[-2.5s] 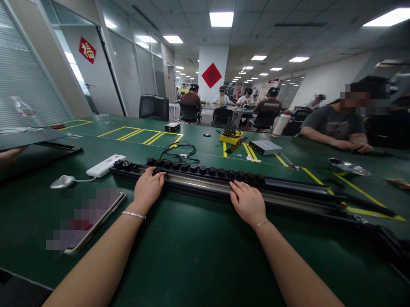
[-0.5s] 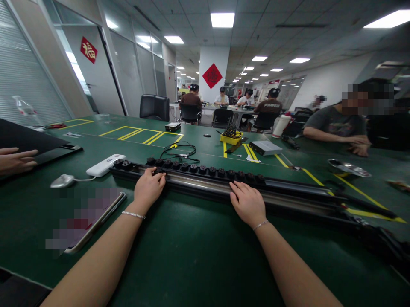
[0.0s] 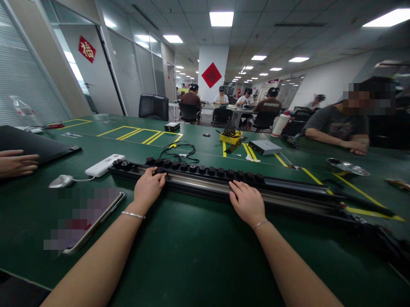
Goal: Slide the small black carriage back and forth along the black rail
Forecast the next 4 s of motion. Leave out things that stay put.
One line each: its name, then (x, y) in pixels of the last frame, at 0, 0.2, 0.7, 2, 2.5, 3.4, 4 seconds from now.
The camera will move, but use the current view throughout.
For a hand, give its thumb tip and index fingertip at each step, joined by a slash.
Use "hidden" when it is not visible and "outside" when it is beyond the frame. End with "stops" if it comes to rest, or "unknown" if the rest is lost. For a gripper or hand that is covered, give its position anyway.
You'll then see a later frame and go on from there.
small black rail carriage: (160, 171) (160, 171) (161, 171) (165, 173) (166, 173) (169, 174) (170, 173)
left hand: (164, 176)/(164, 174) (164, 177)/(164, 174) (164, 177)/(165, 174) (168, 180)/(169, 176) (166, 180)/(169, 178) (171, 183)/(171, 179) (172, 184)/(172, 180)

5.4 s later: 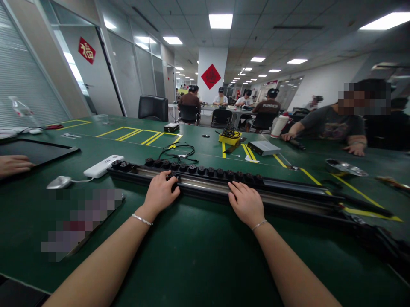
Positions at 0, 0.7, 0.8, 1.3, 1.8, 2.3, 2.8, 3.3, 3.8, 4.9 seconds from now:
small black rail carriage: (173, 176) (174, 177) (174, 177) (175, 177) (177, 176) (178, 178) (179, 178) (179, 178) (181, 178) (185, 178)
left hand: (178, 187)/(177, 181) (177, 187)/(176, 182) (177, 187)/(176, 182) (178, 189)/(178, 181) (180, 189)/(179, 182) (181, 190)/(181, 182) (182, 194)/(181, 182) (182, 194)/(182, 182) (182, 195)/(184, 182) (186, 196)/(189, 183)

